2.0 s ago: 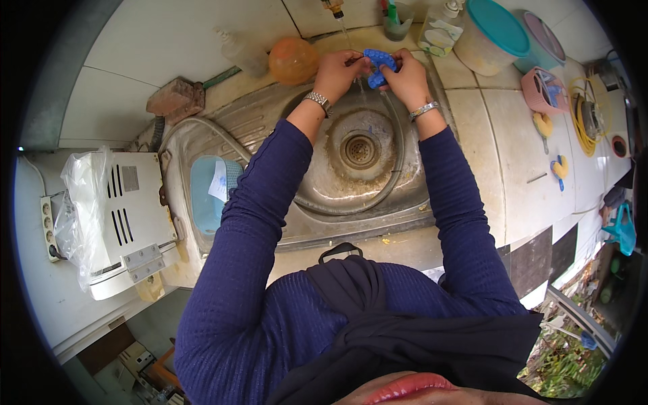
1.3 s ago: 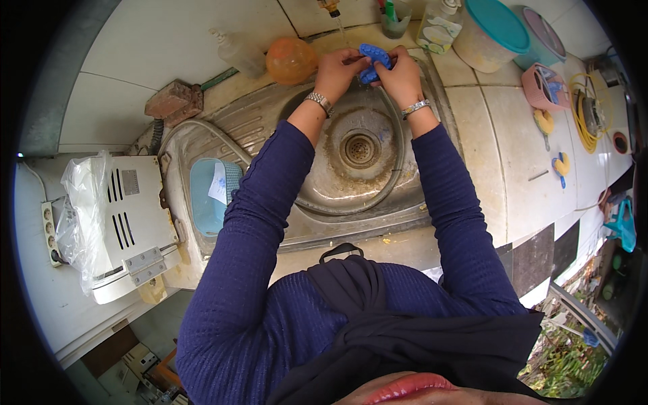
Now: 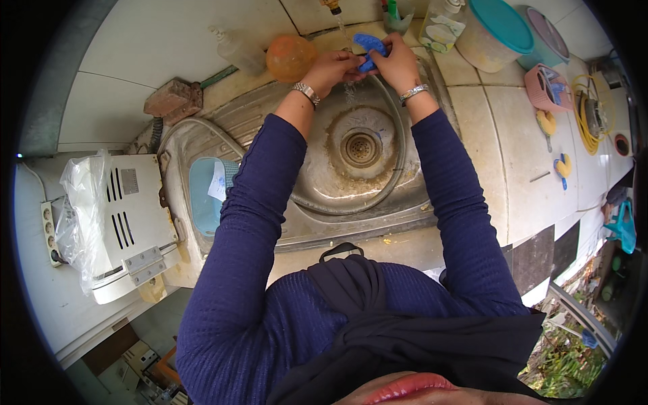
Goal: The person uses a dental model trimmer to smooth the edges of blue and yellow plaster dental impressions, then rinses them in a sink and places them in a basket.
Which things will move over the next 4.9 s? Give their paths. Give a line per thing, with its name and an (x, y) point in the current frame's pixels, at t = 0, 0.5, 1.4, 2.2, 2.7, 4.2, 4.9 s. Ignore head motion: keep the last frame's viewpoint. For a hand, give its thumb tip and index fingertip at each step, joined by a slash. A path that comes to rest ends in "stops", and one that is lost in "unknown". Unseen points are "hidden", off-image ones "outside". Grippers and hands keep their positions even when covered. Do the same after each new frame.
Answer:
blue U-shaped dental cast with handwriting: (371, 51) (369, 53) (371, 54) (359, 58) (360, 58) (355, 75) (369, 140)
left hand: (363, 58)/(366, 63) (363, 59)/(366, 62) (359, 59)/(364, 62) (357, 56)/(358, 58) (356, 57)/(359, 61) (335, 66)/(352, 69) (283, 222)/(253, 211)
right hand: (373, 50)/(384, 45) (369, 52)/(379, 46) (370, 52)/(378, 47) (361, 54)/(367, 50) (361, 54)/(366, 52) (359, 78)/(361, 66) (386, 137)/(380, 127)

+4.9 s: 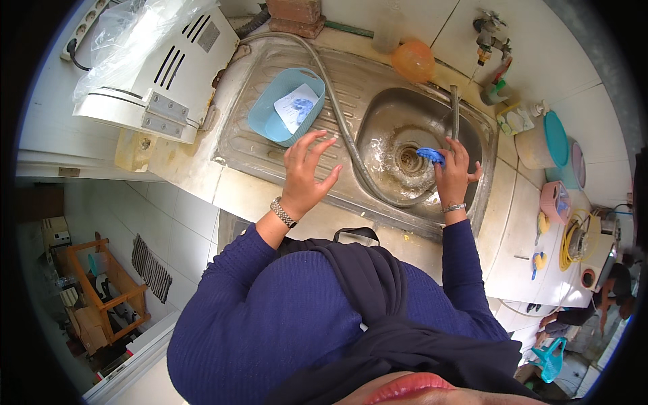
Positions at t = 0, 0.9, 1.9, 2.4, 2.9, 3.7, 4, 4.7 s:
blue U-shaped dental cast with handwriting: (430, 155) (441, 161) (273, 292) (461, 286) (483, 163) (453, 169) (470, 173) (447, 198)
light blue plastic basket: (287, 106) (260, 142) (242, 170) (303, 170) (356, 196) (345, 211) (340, 216) (339, 215)
left hand: (341, 169)/(327, 140) (269, 183)/(228, 156) (238, 211)/(201, 170) (288, 217)/(252, 172) (338, 239)/(298, 206) (333, 251)/(291, 224) (327, 252)/(285, 227) (328, 250)/(288, 225)
right hand: (443, 161)/(446, 151) (445, 168)/(447, 157) (292, 272)/(294, 287) (454, 283)/(493, 289) (492, 172)/(498, 161) (477, 165)/(477, 159) (479, 176)/(479, 168) (477, 193)/(479, 188)

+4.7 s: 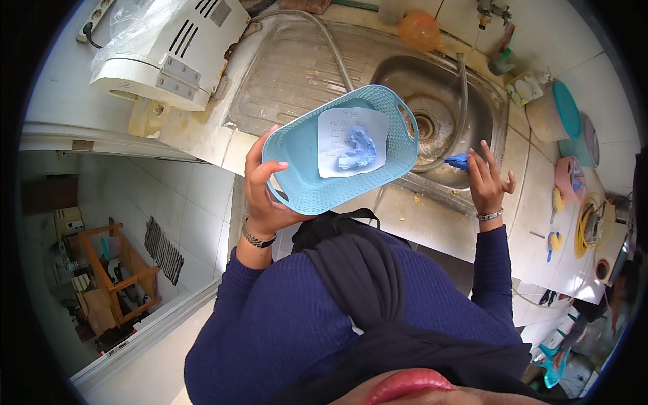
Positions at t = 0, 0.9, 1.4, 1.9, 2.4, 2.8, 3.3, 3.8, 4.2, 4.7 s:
blue U-shaped dental cast with handwriting: (458, 161) (518, 223) (347, 147) (239, 147) (207, 152) (200, 155) (198, 158) (189, 160) (194, 157) (206, 156)
light blue plastic basket: (340, 150) (365, 157) (331, 137) (269, 130) (231, 137) (219, 142) (213, 144) (211, 146) (214, 146) (239, 145)
left hand: (332, 199)/(288, 161) (336, 206)/(305, 159) (337, 185)/(306, 133) (283, 178)/(249, 133) (247, 177)/(223, 130) (240, 179)/(215, 139) (234, 179)/(208, 146) (235, 183)/(208, 147) (236, 182)/(212, 148) (246, 181)/(222, 149)
right hand: (489, 157)/(491, 150) (474, 205)/(509, 191) (364, 143)/(378, 132) (267, 136)/(271, 132) (237, 147)/(229, 136) (225, 150)/(223, 137) (225, 156)/(222, 142) (217, 149)/(216, 143) (264, 111)/(257, 106) (293, 130)/(289, 127)

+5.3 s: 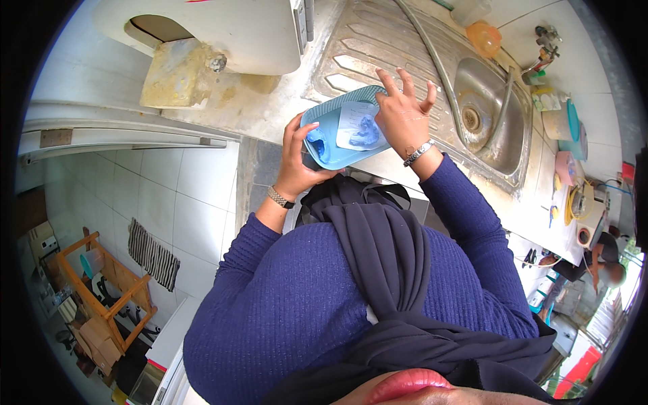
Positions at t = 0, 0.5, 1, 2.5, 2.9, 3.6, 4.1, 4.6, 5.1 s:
blue U-shaped dental cast with handwriting: (316, 141) (330, 135) (361, 138) (361, 138) (361, 138) hidden hidden hidden hidden
light blue plastic basket: (350, 127) (359, 118) (367, 105) (372, 107) stops
left hand: (342, 172)/(316, 123) (346, 164)/(316, 120) (360, 148)/(304, 127) (434, 198)/(445, 187) (462, 200)/(473, 189) (524, 215)/(532, 206) (537, 212)/(542, 204) (578, 280)/(574, 273) (577, 316)/(577, 315)
right hand: (386, 109)/(384, 108) (476, 82)/(483, 74) (552, 38)/(556, 30) (512, 236)/(516, 229) (527, 250)/(532, 247) (550, 201)/(551, 199) (543, 189)/(544, 187) (543, 186)/(545, 185) (541, 179)/(541, 181)

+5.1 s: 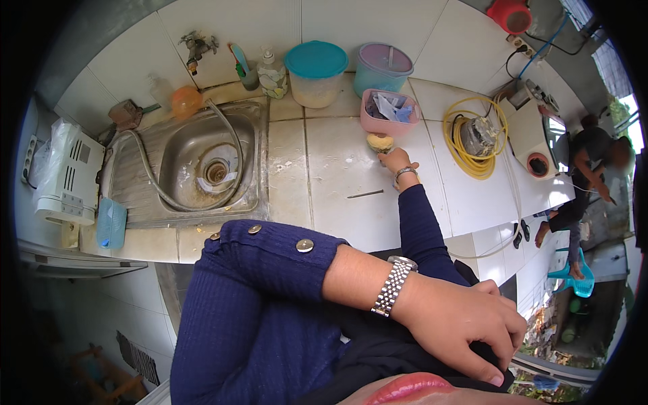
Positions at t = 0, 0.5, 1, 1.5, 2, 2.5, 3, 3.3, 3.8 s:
yellow plaster cast on metal impression tray: (380, 142) (363, 141) (346, 146) (349, 145) (348, 148) (351, 150) (343, 149) stops
left hand: (477, 386)/(496, 369) (340, 176)/(346, 177) (341, 162)/(332, 143) (345, 179)/(334, 153) (348, 192)/(334, 158) (346, 190)/(333, 158) (341, 180)/(330, 159) stops
right hand: (377, 156)/(387, 158) (369, 151)/(368, 155) (344, 178)/(346, 171) (377, 140)/(373, 133) (351, 153)/(354, 153) (353, 146)/(353, 149) (340, 154)/(344, 152) (338, 151)/(342, 152) (340, 149)/(337, 151)

